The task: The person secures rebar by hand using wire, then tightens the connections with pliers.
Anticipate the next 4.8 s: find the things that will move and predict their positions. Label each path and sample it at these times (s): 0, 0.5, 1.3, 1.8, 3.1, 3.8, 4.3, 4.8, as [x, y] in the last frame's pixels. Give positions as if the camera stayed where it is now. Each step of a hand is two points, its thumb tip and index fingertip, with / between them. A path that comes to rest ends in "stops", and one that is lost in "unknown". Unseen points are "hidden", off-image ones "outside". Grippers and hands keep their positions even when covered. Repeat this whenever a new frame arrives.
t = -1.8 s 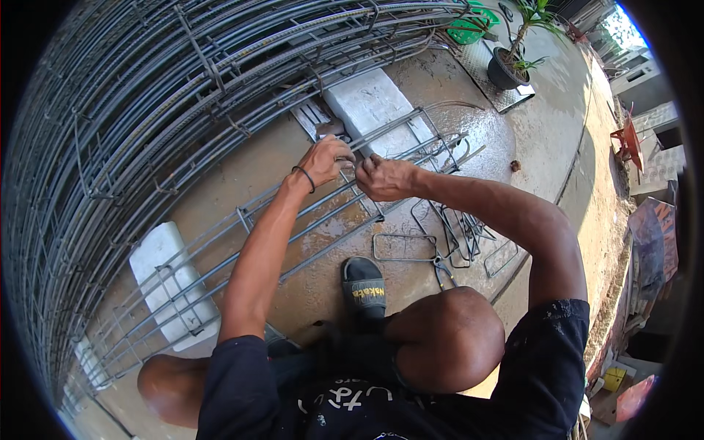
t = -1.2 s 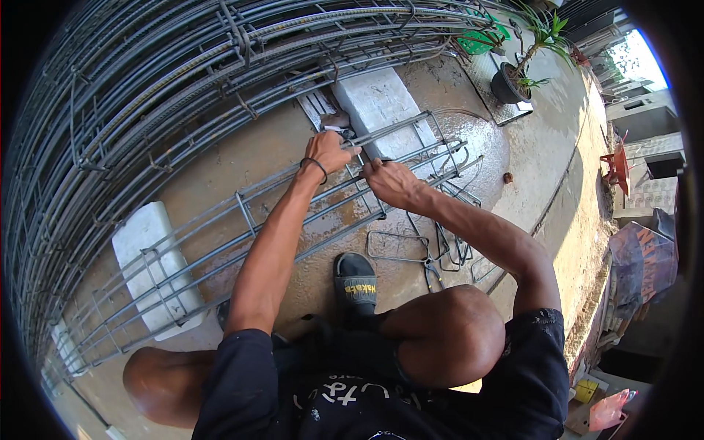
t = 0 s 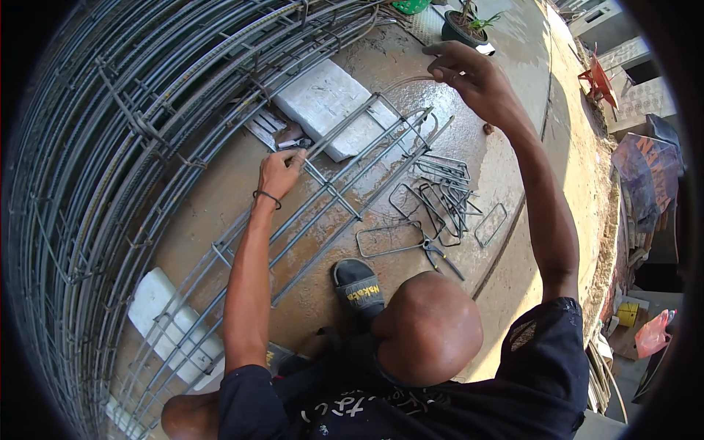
long black pincer pliers: [437, 254] [433, 255] [453, 262] [437, 247] [362, 157] [378, 177] [371, 145] [376, 160]
thin tie wire: [305, 157] [323, 184] [333, 172] [297, 161] [329, 179] [333, 177] [334, 168] [336, 178]
left hand: [306, 151]/[298, 155] [326, 200]/[325, 177] [342, 175]/[340, 171] [300, 152]/[298, 148] [350, 190]/[330, 166] [355, 201]/[330, 164] [356, 202]/[329, 165] [355, 204]/[333, 170]
right hand: [441, 75]/[428, 53] [425, 270]/[427, 264] [459, 280]/[461, 276] [445, 286]/[435, 277] [389, 161]/[367, 140] [414, 196]/[402, 194] [400, 143]/[385, 122] [404, 162]/[387, 140]

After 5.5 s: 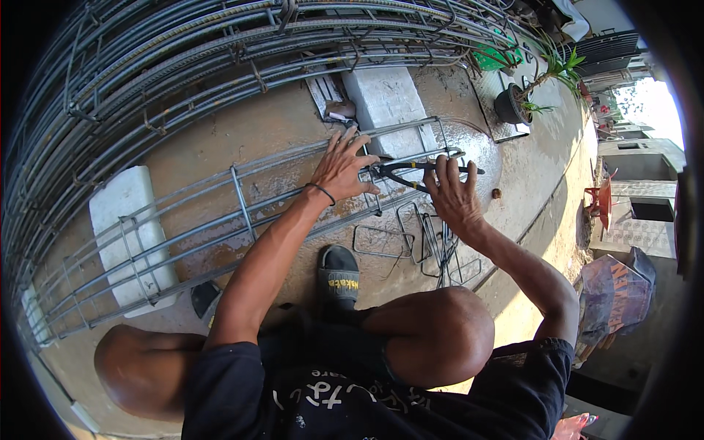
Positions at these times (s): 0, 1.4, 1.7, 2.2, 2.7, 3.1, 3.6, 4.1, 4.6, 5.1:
long black pincer pliers: [409, 173] [412, 161] [412, 168] [407, 177] [409, 174] [407, 168] [407, 186] [413, 188] [411, 170] [410, 183]
left hand: [375, 192]/[375, 161] [376, 192]/[377, 155] [374, 193]/[376, 159] [372, 193]/[373, 161] [374, 193]/[373, 159] [374, 192]/[371, 157] [378, 192]/[375, 153] [383, 187]/[384, 166] [386, 184]/[384, 158] [385, 195]/[389, 148]
right hand: [438, 189]/[432, 168] [443, 178]/[431, 152] [447, 183]/[426, 156] [437, 195]/[425, 167] [442, 191]/[426, 168] [444, 171]/[441, 152] [449, 221]/[433, 218] [431, 216]/[427, 191] [448, 181]/[441, 155] [456, 211]/[438, 215]

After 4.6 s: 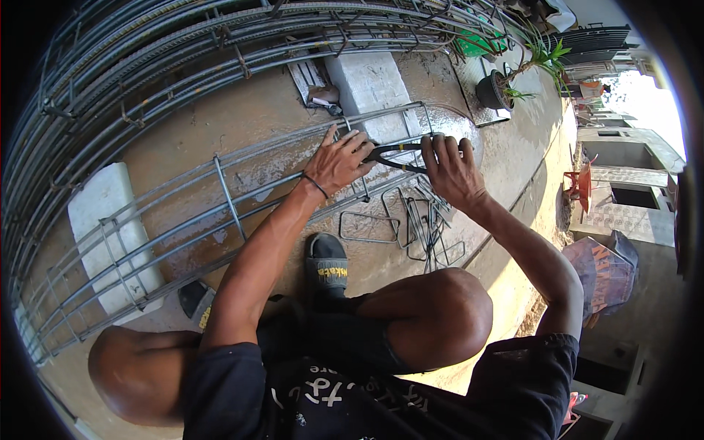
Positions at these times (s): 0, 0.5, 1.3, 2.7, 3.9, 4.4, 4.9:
long black pincer pliers: [400, 155] [400, 169] [394, 158] [400, 145] [393, 142] [419, 221] [409, 251]
thin tie wire: [368, 153] [364, 155] [360, 153] [370, 140] [359, 139] [332, 115] [411, 182]
left hand: [374, 170]/[372, 144] [373, 181]/[377, 133] [364, 146]/[364, 139] [376, 118]/[374, 132] [365, 112]/[365, 126] [332, 91]/[347, 99] [409, 195]/[408, 212]
right hand: [437, 167]/[431, 141] [446, 197]/[428, 200] [427, 170]/[425, 152] [423, 155]/[405, 141] [420, 142]/[429, 137] [429, 250]/[417, 252] [444, 167]/[422, 156]

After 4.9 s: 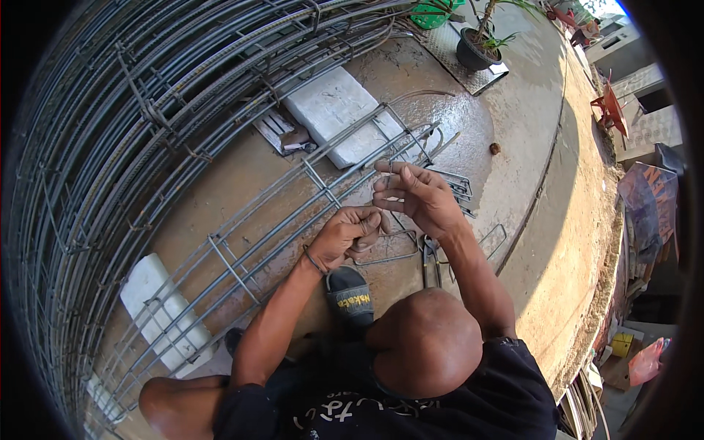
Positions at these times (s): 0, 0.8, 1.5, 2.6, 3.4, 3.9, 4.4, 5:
thin tie wire: [375, 202] [379, 198] [352, 184] [303, 159] [305, 162] [357, 102] [374, 110] [340, 85]
left hand: [377, 216]/[384, 232] [353, 230]/[357, 223] [335, 186]/[338, 175] [288, 146]/[287, 152] [273, 146]/[269, 152] [346, 131]/[341, 101] [354, 127]/[361, 118] [316, 126]/[325, 119]
right hand: [403, 173]/[381, 169] [409, 176]/[408, 173] [379, 191]/[371, 185] [318, 170]/[321, 173] [340, 164]/[336, 164] [384, 103]/[379, 95] [404, 79]/[395, 63] [380, 108]/[374, 91]

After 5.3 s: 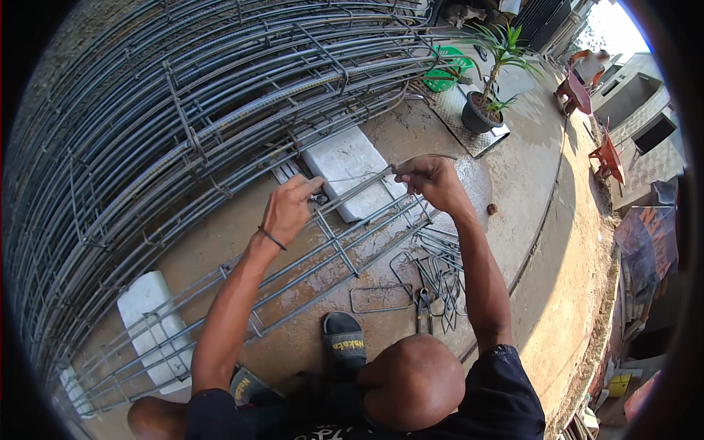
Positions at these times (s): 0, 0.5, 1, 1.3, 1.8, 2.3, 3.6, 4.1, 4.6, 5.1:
thin tie wire: [357, 178] [361, 167] [344, 187] [339, 188] [346, 207] [320, 211] [323, 209] [323, 208] [321, 205] [318, 196]
left hand: [306, 194]/[322, 181] [306, 186]/[314, 183] [312, 194]/[322, 187] [311, 191]/[319, 183] [316, 210]/[328, 200] [300, 203]/[296, 215] [307, 187]/[305, 194] [306, 191]/[306, 195] [324, 216]/[322, 210] [315, 197]/[314, 194]
right hand: [406, 182]/[396, 175] [419, 168]/[412, 164] [376, 195]/[370, 175] [365, 200]/[361, 189] [378, 206]/[372, 204] [349, 212]/[348, 214] [339, 216]/[341, 216] [333, 212]/[335, 216] [298, 194]/[304, 201] [322, 184]/[321, 196]

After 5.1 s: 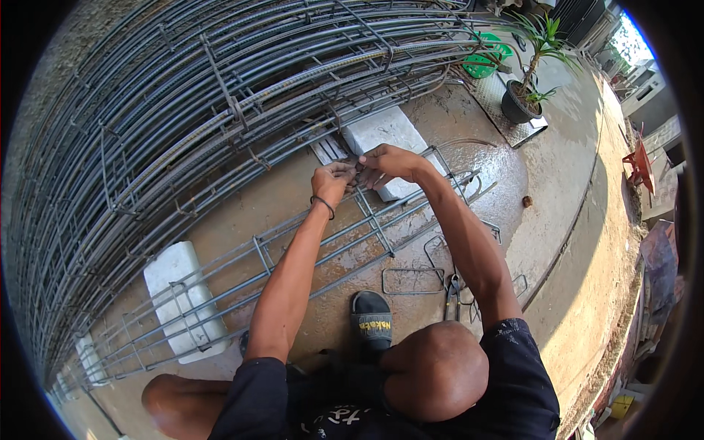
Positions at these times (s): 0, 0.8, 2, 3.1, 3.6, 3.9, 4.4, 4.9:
left hand: [354, 174]/[353, 171] [342, 166]/[344, 172] [354, 198]/[348, 186] [357, 190]/[350, 185] [357, 190]/[346, 180] [360, 190]/[347, 183] [357, 190]/[353, 184] [352, 181]/[351, 180]
right hand: [362, 161]/[360, 173] [363, 175]/[368, 175] [361, 165]/[364, 162] [365, 185]/[357, 185] [361, 180]/[355, 180] [365, 180]/[358, 180] [364, 176]/[361, 173] [373, 183]/[375, 180]

